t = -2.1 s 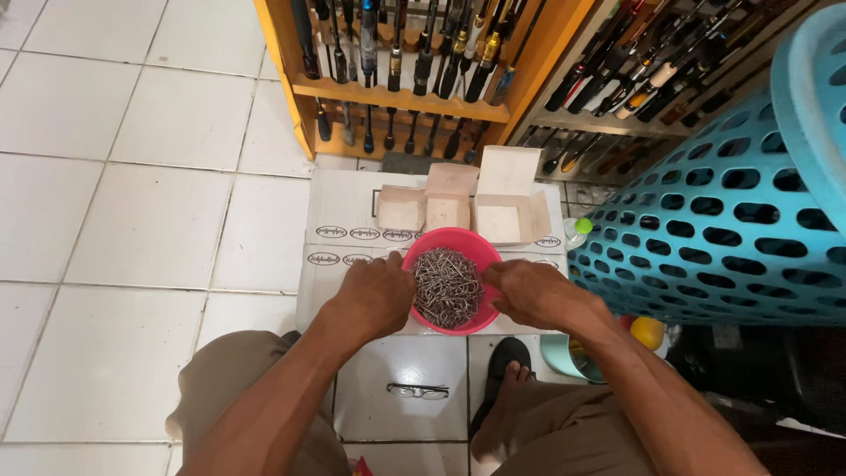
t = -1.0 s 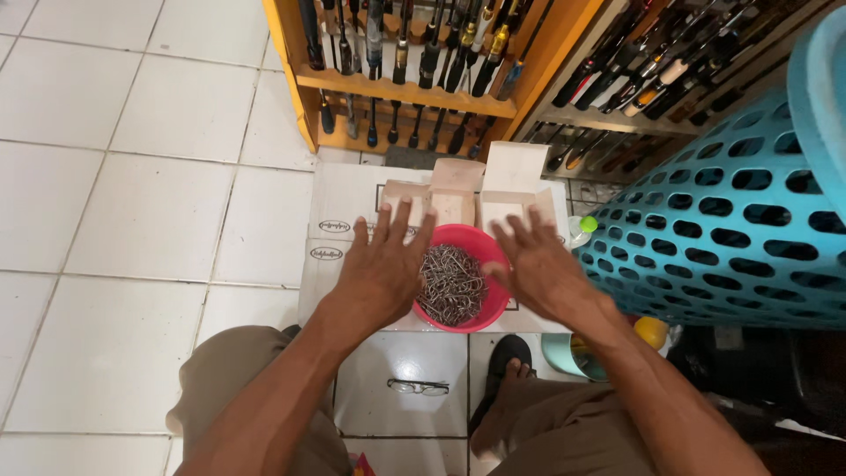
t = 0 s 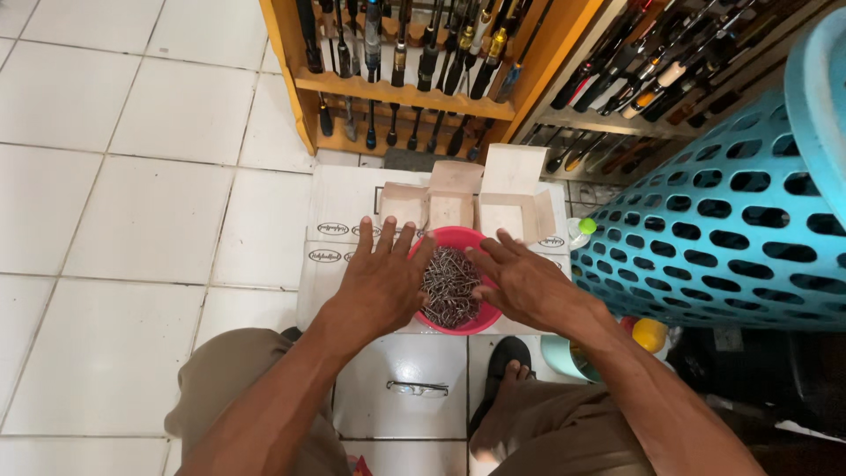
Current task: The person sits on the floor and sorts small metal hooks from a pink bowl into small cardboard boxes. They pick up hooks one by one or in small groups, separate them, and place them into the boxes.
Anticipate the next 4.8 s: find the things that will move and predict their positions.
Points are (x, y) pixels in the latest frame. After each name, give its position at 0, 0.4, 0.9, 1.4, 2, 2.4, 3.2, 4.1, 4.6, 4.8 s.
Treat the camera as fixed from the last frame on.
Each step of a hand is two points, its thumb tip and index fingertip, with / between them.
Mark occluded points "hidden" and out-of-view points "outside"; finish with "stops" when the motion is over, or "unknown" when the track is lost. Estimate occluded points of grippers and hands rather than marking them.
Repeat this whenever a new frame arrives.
left hand: (424, 301)/(429, 240) (417, 302)/(415, 269) (414, 302)/(409, 277) (413, 301)/(408, 279) (414, 300)/(409, 276) (415, 296)/(413, 268) (416, 297)/(412, 270) (433, 282)/(442, 268) (430, 266)/(432, 265) (444, 259)/(434, 268)
right hand: (475, 292)/(468, 253) (462, 285)/(443, 270) (455, 281)/(451, 279) (453, 303)/(452, 291) (455, 281)/(452, 281) (466, 275)/(458, 273) (437, 291)/(443, 293) (465, 282)/(455, 277) stops

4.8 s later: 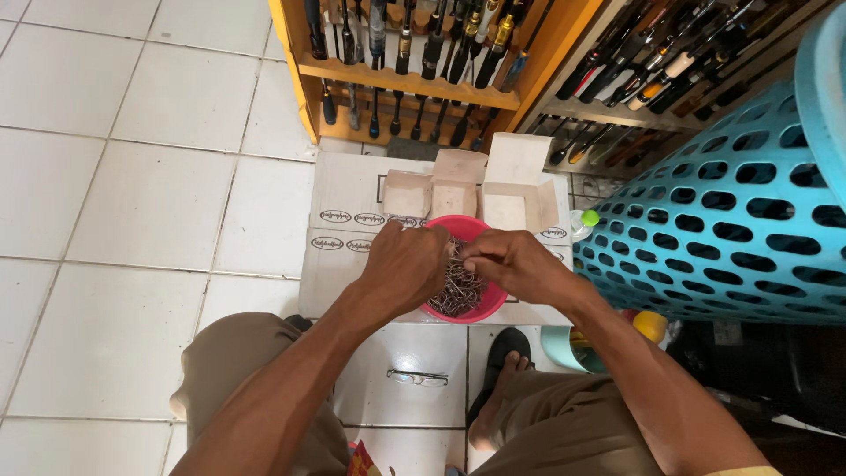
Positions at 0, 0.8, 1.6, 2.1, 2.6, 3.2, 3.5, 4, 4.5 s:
small metal fishing hook: (457, 258) (526, 216) hidden hidden hidden hidden hidden hidden hidden
left hand: (445, 249)/(435, 258) (433, 247)/(417, 248) (411, 260)/(415, 257) (407, 262)/(412, 257) (411, 261)/(417, 257) (435, 253)/(440, 257) (373, 246)/(374, 248) (378, 263)/(375, 262) (380, 269)/(378, 267)
right hand: (466, 266)/(455, 266) (529, 219)/(532, 216) (436, 276)/(436, 273) (452, 270)/(450, 270) (467, 257)/(462, 261) (449, 264)/(442, 268) (467, 263)/(463, 262) (447, 254)/(447, 259) (446, 260)/(447, 260)

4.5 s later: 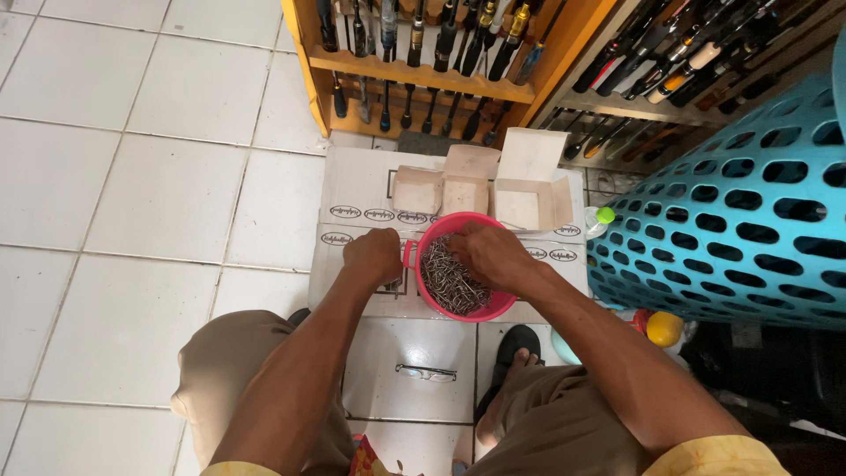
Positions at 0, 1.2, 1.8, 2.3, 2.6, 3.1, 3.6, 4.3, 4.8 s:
small metal fishing hook: hidden hidden hidden hidden hidden (455, 227) (449, 222) (442, 215) (442, 215)
left hand: (391, 264)/(389, 262) (403, 221)/(402, 218) (440, 247)/(442, 250) (442, 249)/(444, 243) (438, 247)/(444, 241) (447, 237)/(449, 237) (440, 227)/(448, 225) (438, 221)/(448, 218) (435, 219)/(445, 215)
right hand: (458, 257)/(458, 256) (469, 244)/(469, 248) (458, 249)/(450, 249) (459, 251)/(449, 245) (454, 254)/(453, 246) (452, 235)/(454, 231) (459, 233)/(451, 224) (463, 258)/(461, 255) (475, 248)/(463, 250)

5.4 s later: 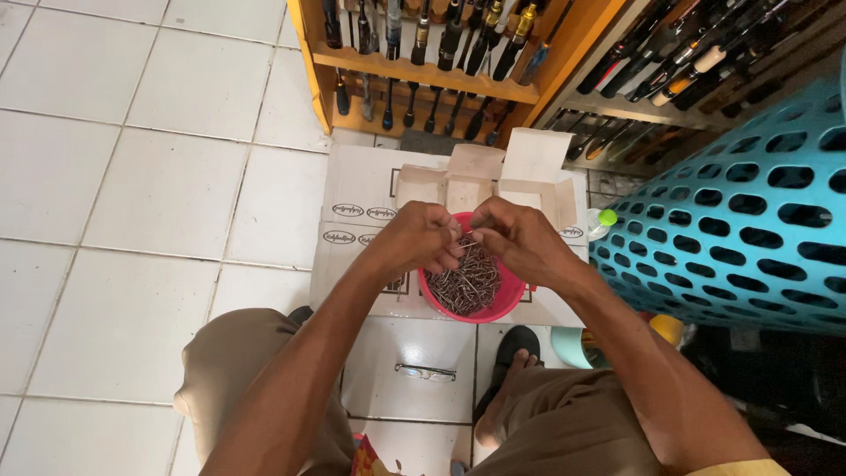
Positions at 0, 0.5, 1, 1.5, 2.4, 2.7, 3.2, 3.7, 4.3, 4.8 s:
small metal fishing hook: (456, 234) (460, 236) (459, 232) (430, 205) hidden hidden (360, 274) (382, 273) (418, 271) (413, 285)
small metal fishing hook: (469, 243) (469, 239) (466, 235) (474, 224) hidden hidden hidden hidden hidden hidden
left hand: (456, 237)/(463, 236) (458, 233)/(462, 231) (449, 232)/(459, 232) (415, 205)/(425, 205) (356, 268)/(360, 279) (343, 278)/(344, 289) (344, 268)/(340, 273) (349, 272)/(348, 281) (408, 267)/(421, 274) (417, 296)/(417, 296)
right hand: (477, 234)/(469, 227) (477, 236)/(466, 222) (471, 232)/(463, 221) (478, 226)/(470, 223) (490, 231)/(479, 228) (492, 234)/(482, 231) (492, 234)/(480, 229) (489, 235)/(476, 232) (455, 258)/(435, 256) (428, 286)/(409, 282)

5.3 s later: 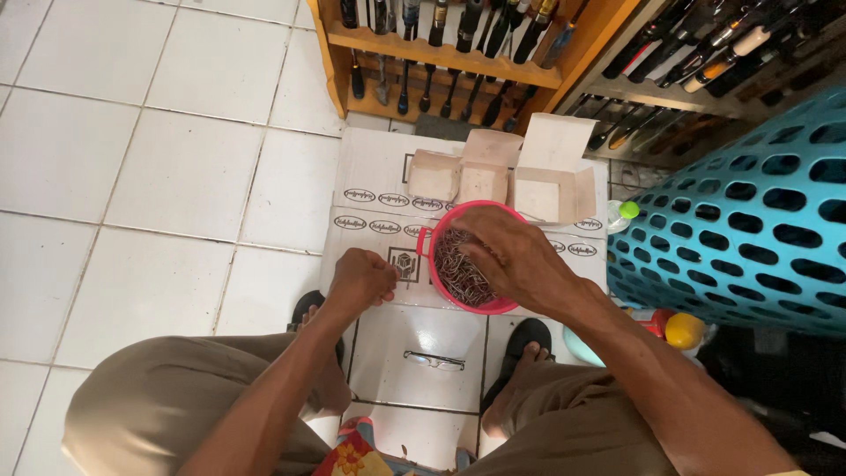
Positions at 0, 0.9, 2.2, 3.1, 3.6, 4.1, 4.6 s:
left hand: (396, 276)/(392, 278) (397, 273)/(395, 277) (364, 267)/(362, 270) (369, 256)/(373, 259) (396, 301)/(408, 285) (373, 307)/(368, 283) (374, 300)/(365, 278)

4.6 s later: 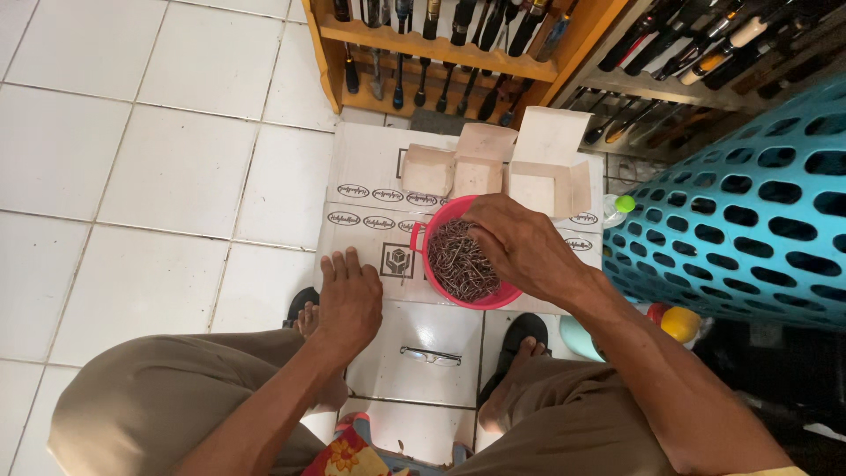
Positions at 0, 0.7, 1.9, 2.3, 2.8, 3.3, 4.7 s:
left hand: (372, 296)/(362, 274) (395, 320)/(402, 286) (355, 307)/(357, 280) (355, 304)/(359, 278) (378, 313)/(379, 288) (360, 307)/(357, 280) (360, 310)/(358, 278)

